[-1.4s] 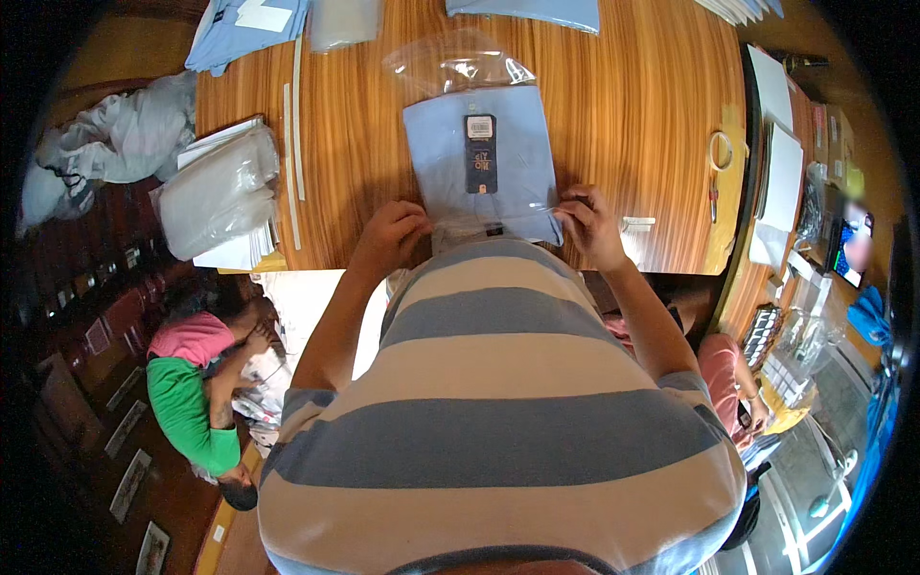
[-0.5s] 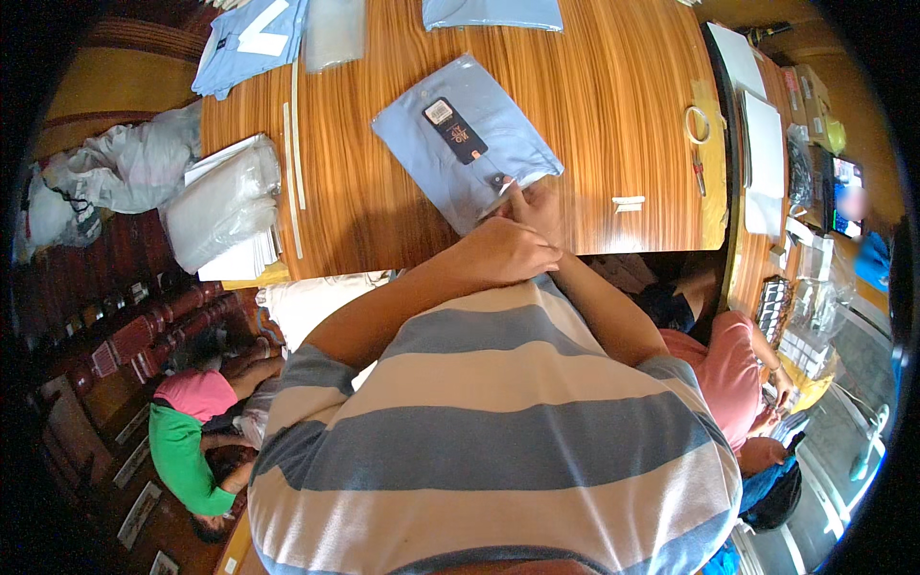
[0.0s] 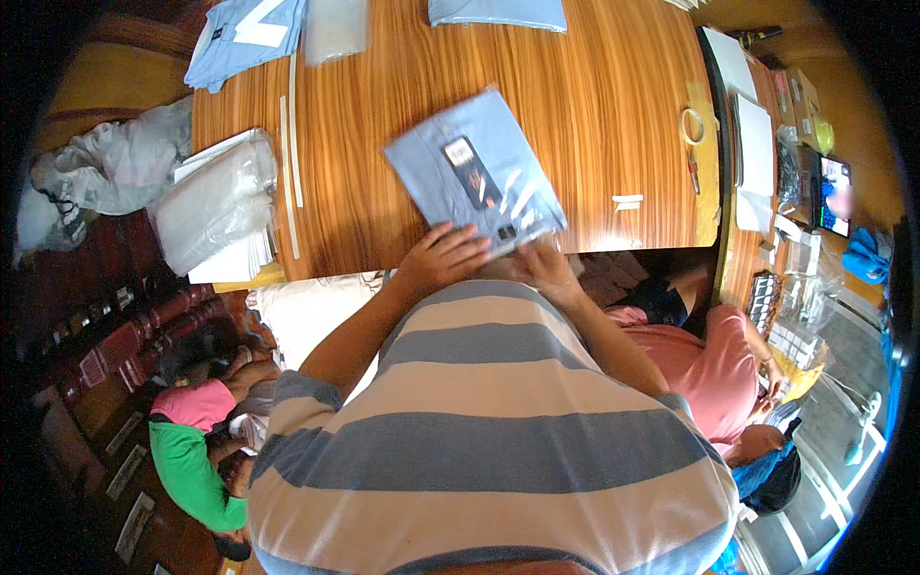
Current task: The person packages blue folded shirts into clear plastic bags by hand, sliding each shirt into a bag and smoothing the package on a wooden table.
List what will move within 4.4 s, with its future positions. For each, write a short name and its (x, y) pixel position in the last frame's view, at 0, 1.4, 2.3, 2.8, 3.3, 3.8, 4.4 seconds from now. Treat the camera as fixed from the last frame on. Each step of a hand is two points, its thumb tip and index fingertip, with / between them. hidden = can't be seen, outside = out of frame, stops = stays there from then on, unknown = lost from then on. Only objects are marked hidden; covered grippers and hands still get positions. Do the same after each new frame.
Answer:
folded blue shirt in clear plastic bag: (476, 172) (442, 106) (456, 98) (467, 100) stops
left hand: (466, 268)/(484, 252) (508, 148)/(499, 134) (530, 175)/(552, 157) (532, 182)/(557, 167) (520, 172)/(549, 155) (523, 178)/(554, 161) (528, 179)/(552, 160)
right hand: (522, 251)/(518, 261) (554, 185)/(552, 170) (581, 185)/(575, 173) (573, 202)/(572, 180) (546, 219)/(539, 205) (525, 221)/(519, 208) (503, 230)/(502, 220)

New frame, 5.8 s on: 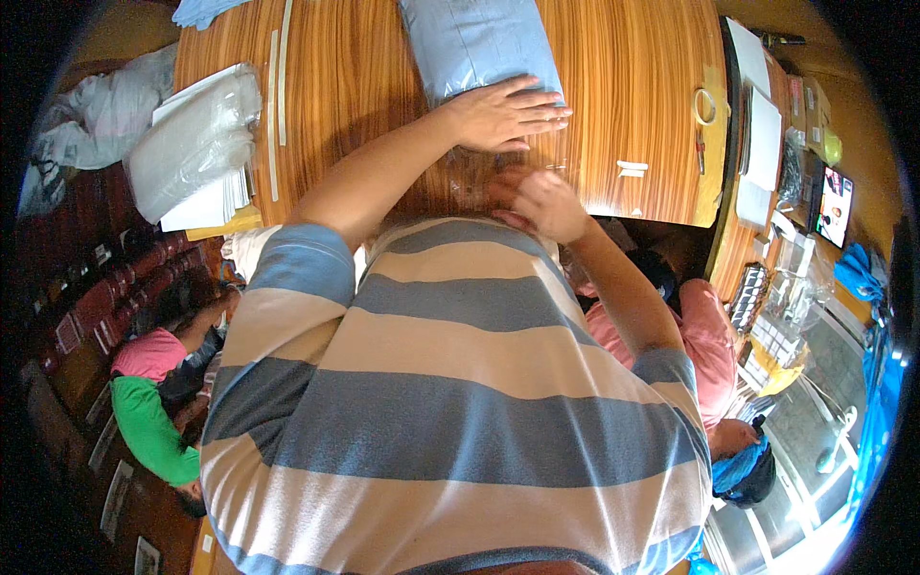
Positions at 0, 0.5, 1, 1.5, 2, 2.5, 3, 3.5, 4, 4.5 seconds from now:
folded blue shirt in clear plastic bag: (480, 52) (476, 75) (477, 87) (479, 68) (472, 70) (473, 54) (471, 89) stops
left hand: (526, 141)/(559, 122) (420, 201)/(444, 175) (418, 208)/(431, 189) (414, 76)/(418, 93) (393, 63)/(385, 70) (467, 102)/(467, 60) (434, 86)/(457, 36) (474, 98)/(471, 58) (477, 99)/(474, 59) (438, 73)/(391, 38)
right hand: (508, 219)/(494, 185) (547, 217)/(543, 179) (545, 205)/(545, 194) (550, 80)/(552, 93) (544, 75)/(545, 88) (491, 76)/(500, 45) (495, 104)/(502, 69) (461, 88)/(490, 48) (463, 86)/(489, 50) (501, 121)/(527, 68)

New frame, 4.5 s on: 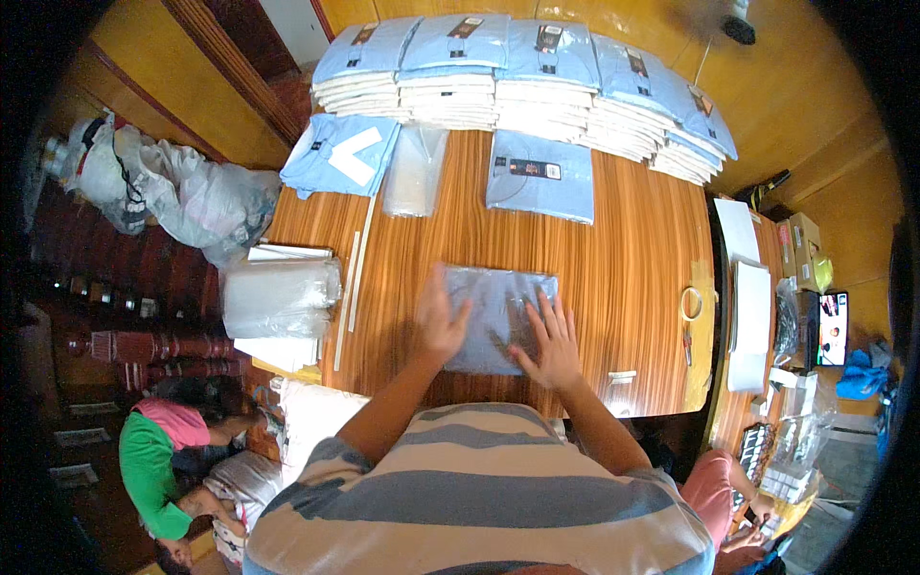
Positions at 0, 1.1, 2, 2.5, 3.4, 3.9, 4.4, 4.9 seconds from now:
folded blue shirt in clear plastic bag: (496, 321) (448, 329) (539, 174) stops
folded blue shirt with hang tags: (341, 155) (341, 155) (341, 155) (338, 160) (442, 271) (459, 340) stops
left hand: (471, 303)/(438, 267) (408, 335)/(389, 327) (439, 196)/(445, 192) (384, 200)/(404, 194) (378, 269)/(401, 250) (430, 340)/(419, 316) (422, 329)/(403, 301) (421, 329)/(405, 301)
right hand: (515, 345)/(537, 301) (497, 329)/(508, 319) (474, 173)/(473, 169) (378, 150)/(386, 152) (518, 283)/(522, 272) (479, 350)/(466, 320) (456, 345)/(451, 328) (481, 368)/(482, 346)

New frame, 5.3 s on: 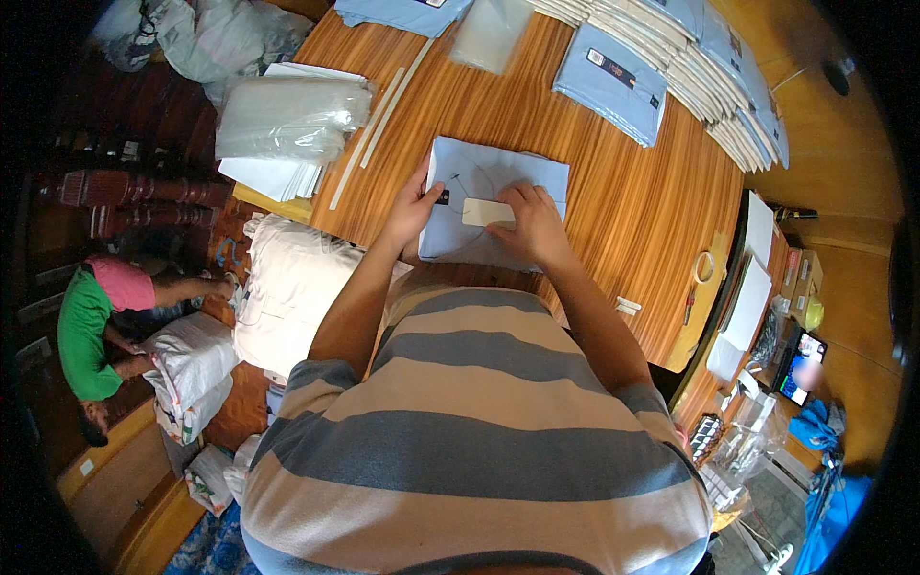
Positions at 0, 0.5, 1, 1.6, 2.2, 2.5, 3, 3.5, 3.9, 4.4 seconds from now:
folded blue shirt with hang tags: (493, 204) (493, 205) (539, 204) (546, 204) (544, 203) (540, 201) (528, 234) (532, 233) (530, 230) (527, 226)
left hand: (442, 186)/(434, 155) (441, 186)/(435, 157) (429, 271)/(428, 237) (475, 255)/(475, 242) (470, 236)/(469, 234) (473, 243)/(467, 242) (455, 282)/(441, 271) (501, 188)/(493, 170) (506, 183)/(496, 158) (454, 269)/(447, 266)
right hand: (496, 227)/(507, 204) (540, 241)/(564, 218) (575, 231)/(597, 207) (564, 287)/(570, 275) (576, 274)/(573, 276) (565, 272)/(563, 273) (548, 309)/(550, 311) (582, 224)/(585, 224) (583, 222)/(580, 223) (550, 303)/(549, 306)

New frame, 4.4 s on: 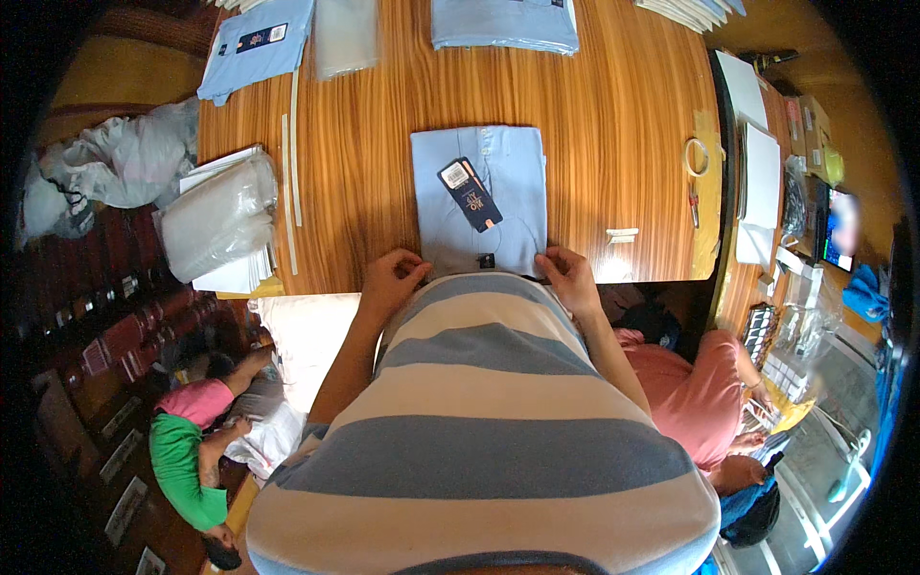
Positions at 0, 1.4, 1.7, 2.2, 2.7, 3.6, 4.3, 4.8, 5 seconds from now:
clear plastic bag: hidden outside (400, 153) (494, 132) (477, 87) (465, 91) (454, 112) (456, 119) (463, 136)
left hand: (430, 271)/(423, 269) (408, 27)/(384, 7) (427, 135)/(431, 108) (402, 226)/(473, 175) (439, 146)/(439, 131) (408, 131)/(407, 130) (407, 166)/(405, 162) (414, 178)/(408, 178) (420, 191)/(413, 195)
right hand: (540, 261)/(542, 263) outside (481, 157)/(482, 109) (569, 110)/(579, 126) (546, 139)/(544, 140) (521, 126)/(526, 128) (521, 148)/(529, 135) (528, 160)/(528, 157) (537, 175)/(541, 175)

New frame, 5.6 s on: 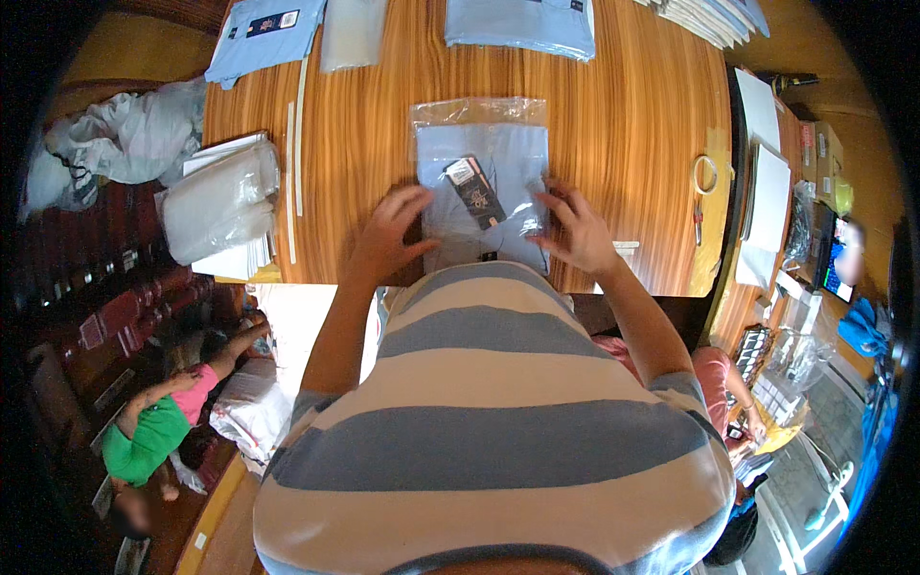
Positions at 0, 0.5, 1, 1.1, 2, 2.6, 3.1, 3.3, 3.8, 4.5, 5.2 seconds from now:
folded blue shirt with hang tags: (483, 197) (487, 196) (486, 197) (485, 198) (456, 152) (457, 212) (465, 164) (446, 174) (461, 145) (465, 127) (477, 129)
clear plastic bag: (482, 170) (487, 172) (485, 193) (483, 184) (459, 156) (461, 220) (474, 153) (460, 174) (473, 163) (476, 147) (486, 152)
left hand: (434, 235)/(424, 189) (432, 195)/(418, 163) (425, 259)/(428, 252) (427, 279)/(430, 273) (529, 276)/(545, 238) (436, 293)/(446, 289) (363, 114)/(326, 82) (485, 172)/(461, 129) (495, 182)/(517, 152) (540, 203)/(563, 182) (542, 204)/(572, 188)
right hand: (538, 233)/(547, 194) (537, 230)/(544, 204) (549, 259)/(553, 252) (546, 276)/(549, 270) (502, 185)/(502, 201) (560, 302)/(570, 282) (532, 142)/(531, 145) (526, 204)/(528, 200) (569, 201)/(574, 186) (575, 211)/(571, 199) (571, 239)/(572, 224)

